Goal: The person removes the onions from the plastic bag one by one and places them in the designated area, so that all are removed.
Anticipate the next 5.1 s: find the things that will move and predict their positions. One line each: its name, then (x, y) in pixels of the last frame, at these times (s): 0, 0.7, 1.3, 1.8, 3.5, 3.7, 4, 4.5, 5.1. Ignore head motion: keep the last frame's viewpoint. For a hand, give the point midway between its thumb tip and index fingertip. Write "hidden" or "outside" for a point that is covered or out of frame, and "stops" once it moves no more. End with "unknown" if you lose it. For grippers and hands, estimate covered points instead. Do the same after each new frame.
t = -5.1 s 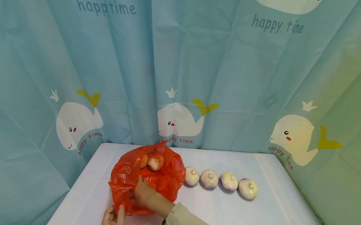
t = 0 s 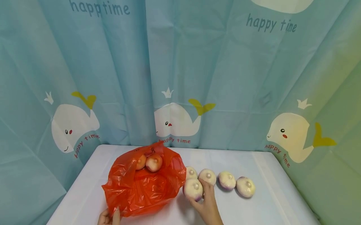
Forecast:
white and purple onion: (193, 189) (188, 196) (186, 199) (185, 200) (183, 204) stops
right hand: (193, 189) (188, 196) (187, 200) (185, 200) (189, 185) (191, 181) (189, 179) (174, 172) (157, 175)

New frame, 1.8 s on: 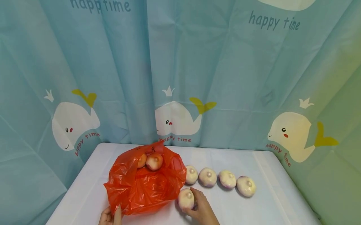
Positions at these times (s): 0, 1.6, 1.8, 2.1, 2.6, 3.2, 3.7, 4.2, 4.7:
right hand: (186, 199) (190, 184) (191, 180) (190, 178) (175, 171) (158, 174) (149, 176) (141, 177) (137, 183)

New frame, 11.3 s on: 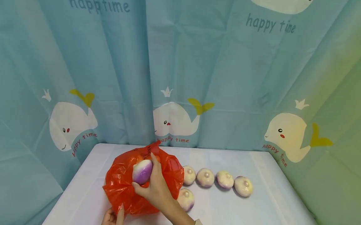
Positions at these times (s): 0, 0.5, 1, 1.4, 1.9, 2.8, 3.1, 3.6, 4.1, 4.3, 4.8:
white and purple onion: (143, 171) (147, 172) (154, 177) (163, 177) (174, 176) (197, 179) (203, 184) (208, 192) (210, 198) stops
right hand: (141, 168) (144, 170) (151, 177) (160, 176) (174, 177) (198, 181) (204, 185) (210, 194) (212, 200) stops

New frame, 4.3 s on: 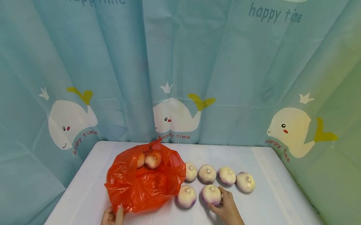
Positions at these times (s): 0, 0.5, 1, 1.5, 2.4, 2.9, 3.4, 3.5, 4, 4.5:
right hand: (214, 198) (213, 198) (213, 199) (211, 200) (212, 203) (213, 204) (215, 203) (215, 203) (217, 200) (212, 185)

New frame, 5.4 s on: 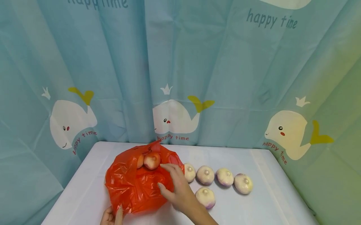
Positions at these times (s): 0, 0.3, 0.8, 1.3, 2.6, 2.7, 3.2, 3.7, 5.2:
white and purple onion: (152, 161) (152, 161) (152, 161) (152, 161) (152, 161) (152, 161) (150, 158) (150, 159) (142, 174)
right hand: (159, 175) (149, 175) (142, 175) (141, 173) (142, 169) (142, 168) (145, 164) (146, 167) (146, 173)

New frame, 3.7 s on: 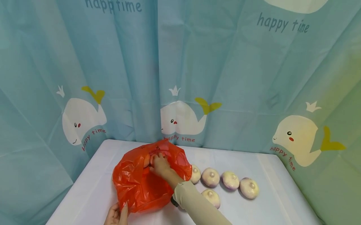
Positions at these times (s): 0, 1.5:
white and purple onion: (157, 158) (149, 173)

